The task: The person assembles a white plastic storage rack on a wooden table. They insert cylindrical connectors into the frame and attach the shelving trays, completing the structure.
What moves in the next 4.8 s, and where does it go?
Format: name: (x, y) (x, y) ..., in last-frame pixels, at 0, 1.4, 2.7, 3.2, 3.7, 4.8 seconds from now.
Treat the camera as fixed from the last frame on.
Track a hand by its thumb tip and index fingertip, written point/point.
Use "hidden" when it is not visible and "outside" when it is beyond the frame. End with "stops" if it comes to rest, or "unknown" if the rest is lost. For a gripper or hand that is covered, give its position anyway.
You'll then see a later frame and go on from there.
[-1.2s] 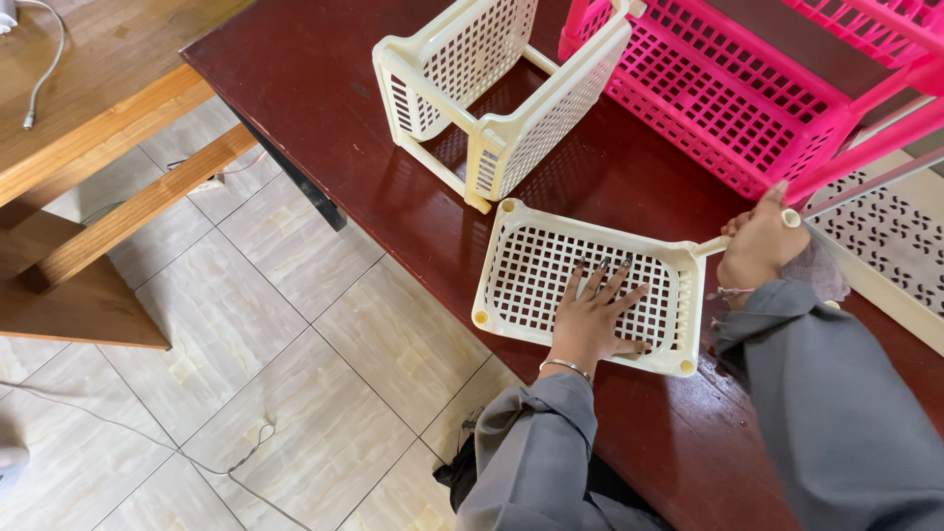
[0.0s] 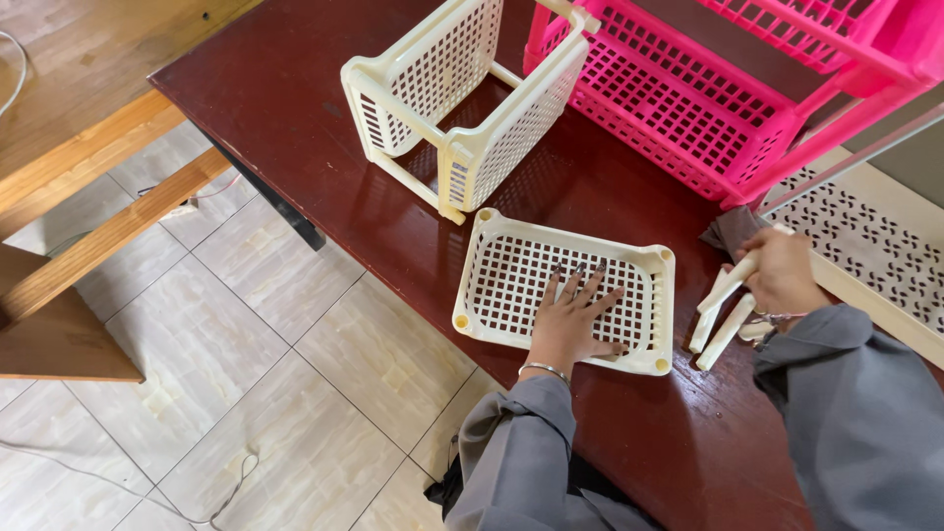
white perforated plastic tray: (565, 292) (565, 292) (565, 292) (590, 281) (589, 283) (606, 280)
white plastic connector rod: (740, 271) (710, 292) (730, 305) stops
left hand: (623, 357)/(622, 288) (628, 357)/(621, 289) (635, 355)/(626, 288) (621, 291)/(615, 237) (586, 298)/(593, 273) (574, 241)/(597, 216)
right hand: (751, 237)/(757, 236) (674, 325)/(694, 267) (679, 364)/(679, 311) (698, 346)/(701, 303) (658, 329)/(669, 300) (632, 260)/(658, 241)

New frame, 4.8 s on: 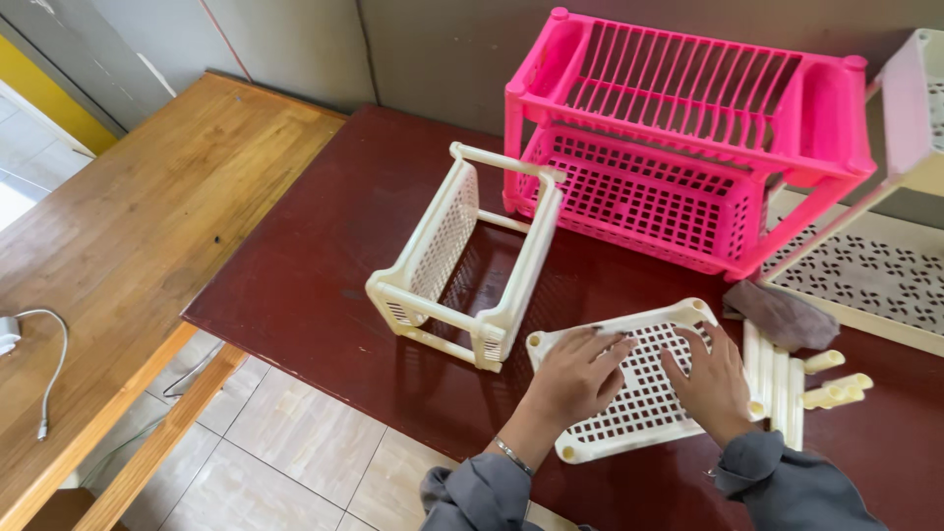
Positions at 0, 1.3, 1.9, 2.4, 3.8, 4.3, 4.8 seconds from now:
white two-tier plastic rack: (469, 258) (489, 249) (462, 239) (449, 238) (488, 248) (492, 249) (486, 254)
left hand: (612, 368)/(627, 343) (455, 223)/(456, 191) (477, 272)/(460, 287) (451, 304)/(439, 300) (479, 319)/(479, 310) (476, 313)/(473, 305) (472, 315)/(475, 308)
right hand: (661, 356)/(677, 330) (535, 205)/(562, 162) (491, 278)/(509, 293) (469, 342)/(490, 313) (487, 342)/(509, 317) (492, 346)/(512, 320) (492, 353)/(494, 307)

